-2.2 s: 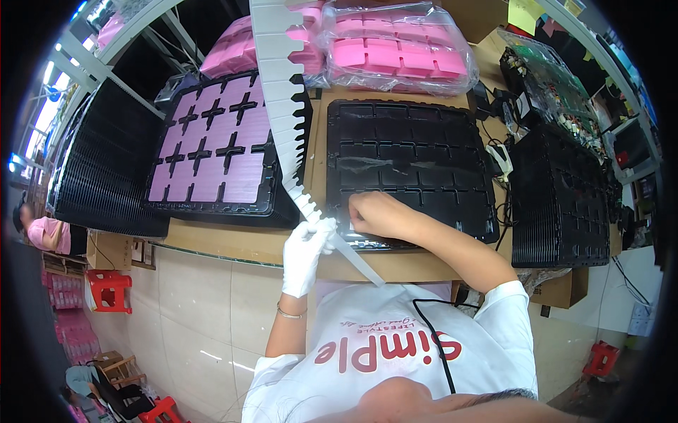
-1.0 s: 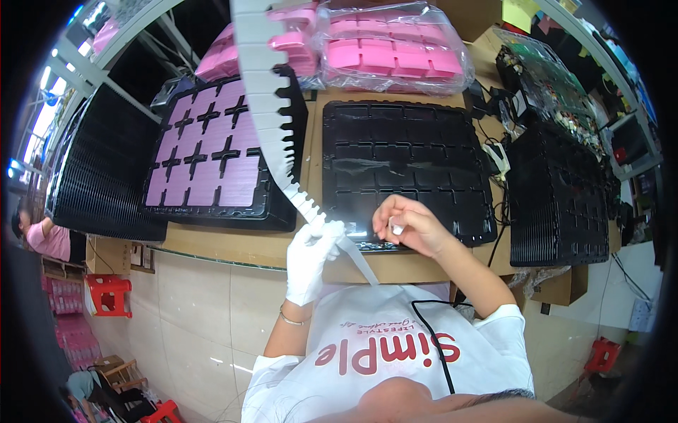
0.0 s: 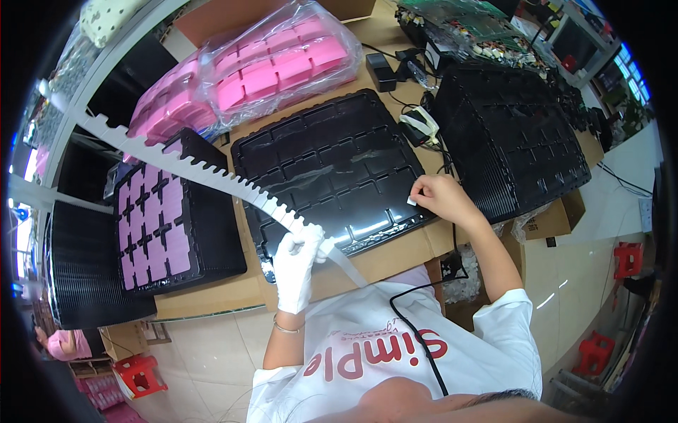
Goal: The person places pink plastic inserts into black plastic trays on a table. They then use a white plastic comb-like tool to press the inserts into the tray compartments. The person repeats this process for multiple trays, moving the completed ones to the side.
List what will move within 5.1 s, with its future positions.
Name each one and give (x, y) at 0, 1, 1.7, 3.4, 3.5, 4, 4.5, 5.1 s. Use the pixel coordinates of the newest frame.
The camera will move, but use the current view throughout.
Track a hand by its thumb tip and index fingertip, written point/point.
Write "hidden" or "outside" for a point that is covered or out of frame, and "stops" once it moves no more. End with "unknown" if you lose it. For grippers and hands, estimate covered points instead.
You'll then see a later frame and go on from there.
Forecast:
white notched adhesive strip: (212, 180) (204, 184) (159, 156) stops
pink insert sheet: hidden hidden hidden (281, 86) (283, 94) (324, 169) (328, 178) (329, 179)
small white adhesive tab: (411, 201) (432, 236) hidden hidden hidden hidden hidden hidden
left hand: (316, 234)/(314, 234) (314, 242)/(310, 235) (250, 279)/(251, 268) (215, 120)/(239, 109) (230, 125)/(234, 127) (278, 239)/(279, 252) (272, 249)/(270, 256) (259, 204)/(251, 202)
right hand: (414, 197)/(417, 196) (434, 231)/(438, 228) (450, 246)/(452, 242) (325, 58)/(337, 49) (345, 72)/(344, 70) (399, 179)/(404, 156) (400, 180)/(406, 155) (400, 146)/(408, 130)

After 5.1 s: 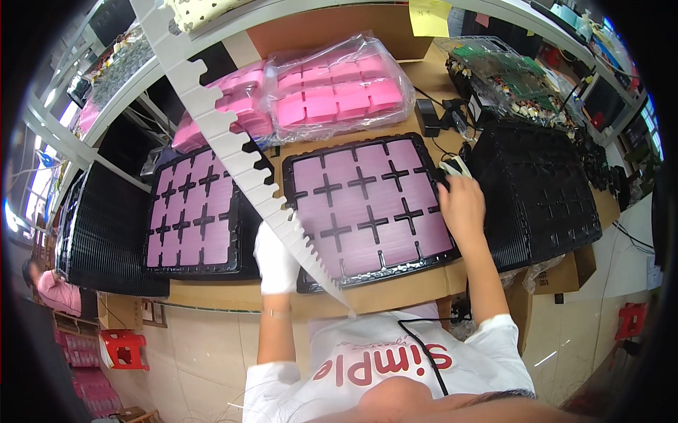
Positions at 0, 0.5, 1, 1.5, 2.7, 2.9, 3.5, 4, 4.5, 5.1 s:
white notched adhesive strip: (233, 159) (233, 159) (233, 159) (233, 159) (233, 159) (233, 159) (233, 159) (190, 220) (293, 186) (215, 173)
black plastic tray: (369, 208) (369, 208) (369, 208) (366, 209) (189, 211) stops
pink insert sheet: (369, 208) (369, 206) (363, 207) (366, 208) (186, 212) stops
left hand: (300, 219)/(293, 216) (316, 175)/(301, 167) (319, 275)/(324, 262) (299, 268)/(287, 260) (182, 231)/(167, 216) (248, 243)/(237, 208) (328, 292)/(319, 263) (270, 263)/(284, 251) (299, 267)/(296, 256) (292, 248)/(295, 248)
right hand: (435, 189)/(444, 175) (399, 158)/(401, 145) (437, 250)/(431, 239) (449, 243)/(451, 215) (421, 246)/(430, 211) (407, 250)/(411, 215) (387, 260)/(382, 245) (336, 294)/(332, 285) (330, 282)/(329, 277) (304, 171)/(306, 170)

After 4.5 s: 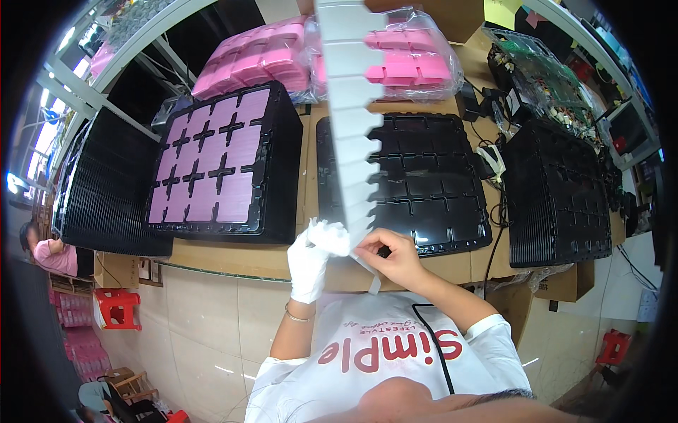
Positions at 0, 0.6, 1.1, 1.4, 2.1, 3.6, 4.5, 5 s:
white notched adhesive strip: (352, 143) (256, 117) (259, 119) (271, 113) (266, 112) (251, 123) (275, 154) (284, 154)
left hand: (329, 233)/(325, 221) (322, 212)/(323, 212) (324, 218)/(326, 215) (324, 217)/(326, 217) (345, 210)/(346, 203) (345, 210)/(343, 205) (329, 234)/(332, 230) (323, 244)/(323, 242)
right hand: (360, 253)/(361, 247) (340, 134)/(342, 133) (339, 137)/(343, 134) (338, 137)/(342, 135) (365, 223)/(366, 218) (441, 134)/(445, 135) (359, 255)/(357, 250) (345, 236)/(348, 228)

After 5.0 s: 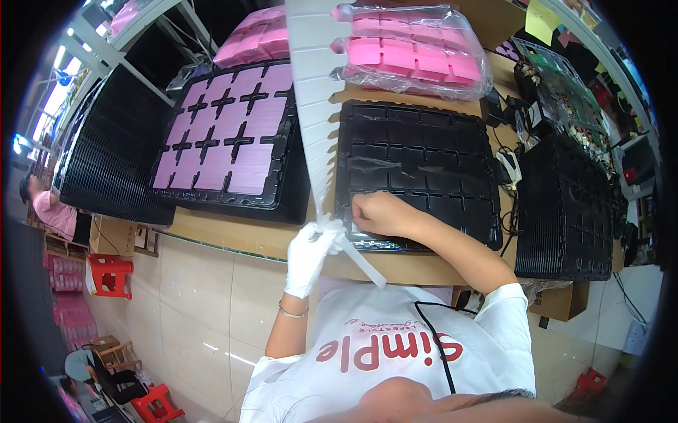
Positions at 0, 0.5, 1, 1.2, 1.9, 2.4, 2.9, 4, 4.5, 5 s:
white notched adhesive strip: (315, 127) (324, 125) (333, 132) (354, 118) (361, 110) (352, 109) (323, 125) (312, 77) stops
left hand: (334, 228)/(335, 226) (337, 228)/(336, 229) (345, 223)/(345, 220) (371, 220)/(371, 218) (391, 218)/(389, 218) (387, 220)/(385, 217) (363, 248)/(361, 245) (323, 289)/(318, 284) (352, 154)/(358, 146) (323, 79)/(357, 87)
right hand: (357, 222)/(361, 215) (356, 224)/(358, 217) (376, 222)/(372, 221) (384, 233)/(385, 230) (480, 227)/(484, 227) (478, 225)/(483, 225) (495, 307)/(499, 306) (428, 74)/(429, 72) (418, 31)/(426, 31) (481, 95)/(481, 94)

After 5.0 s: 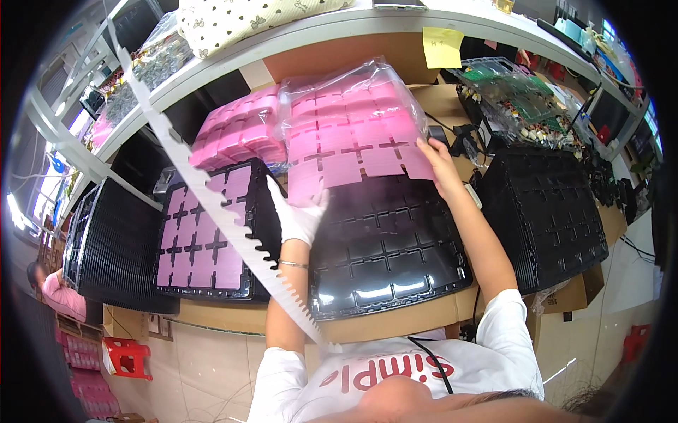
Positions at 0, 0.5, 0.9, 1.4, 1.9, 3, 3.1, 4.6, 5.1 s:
white notched adhesive strip: (217, 209) (217, 209) (217, 209) (217, 209) (217, 209) (217, 209) (217, 209) (217, 209) (226, 236)
black plastic tray: (386, 243) (386, 243) (386, 243) (386, 243) (386, 243) (375, 234) (371, 232) (200, 238) (200, 238)
pink insert sheet: (358, 157) (375, 228) (377, 238) (377, 242) (379, 240) (376, 233) (373, 231) (197, 238) (197, 238)
left hand: (269, 179)/(305, 174) (320, 266)/(311, 289) (327, 275)/(312, 298) (323, 232)/(314, 219) (325, 209)/(312, 198) (322, 279)/(299, 255) (311, 276)/(290, 252) (307, 314)/(303, 292) (315, 299)/(326, 294)
right hand: (415, 144)/(419, 139) (439, 250)/(448, 229) (445, 251)/(455, 235) (433, 211)/(435, 195) (417, 188)/(419, 179) (459, 268)/(465, 235) (464, 269)/(469, 234) (408, 283)/(403, 271) (342, 325)/(339, 322)

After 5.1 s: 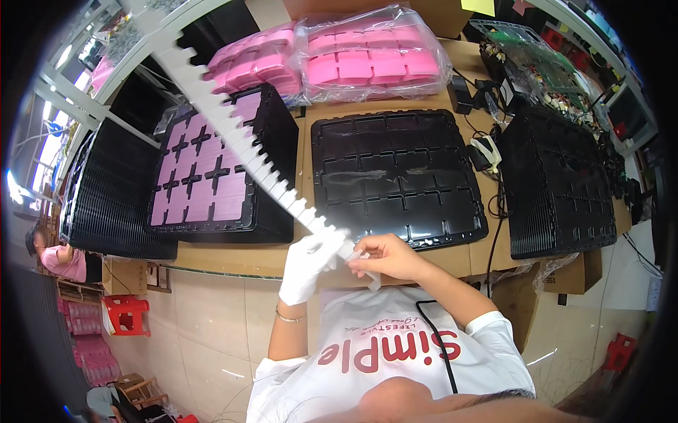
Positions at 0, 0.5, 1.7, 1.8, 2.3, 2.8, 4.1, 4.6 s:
white notched adhesive strip: (238, 143) (247, 140) (233, 116) (244, 114) (243, 116) (230, 126) (246, 154) (241, 157)
small white adhesive tab: hidden hidden (334, 138) (336, 137) (335, 138) (366, 147) hidden hidden
left hand: (328, 234)/(338, 230) (346, 234)/(348, 233) (338, 221)/(337, 225) (339, 221)/(337, 224) (339, 221)/(337, 225) (331, 217)/(331, 221) (327, 248)/(323, 241) (326, 247)/(321, 241)
right hand: (354, 266)/(351, 262) (363, 257)/(359, 245) (337, 134)/(341, 132) (339, 133)/(343, 132) (339, 135)/(342, 133) (362, 136)/(357, 135) (345, 238)/(345, 231) (347, 241)/(348, 236)

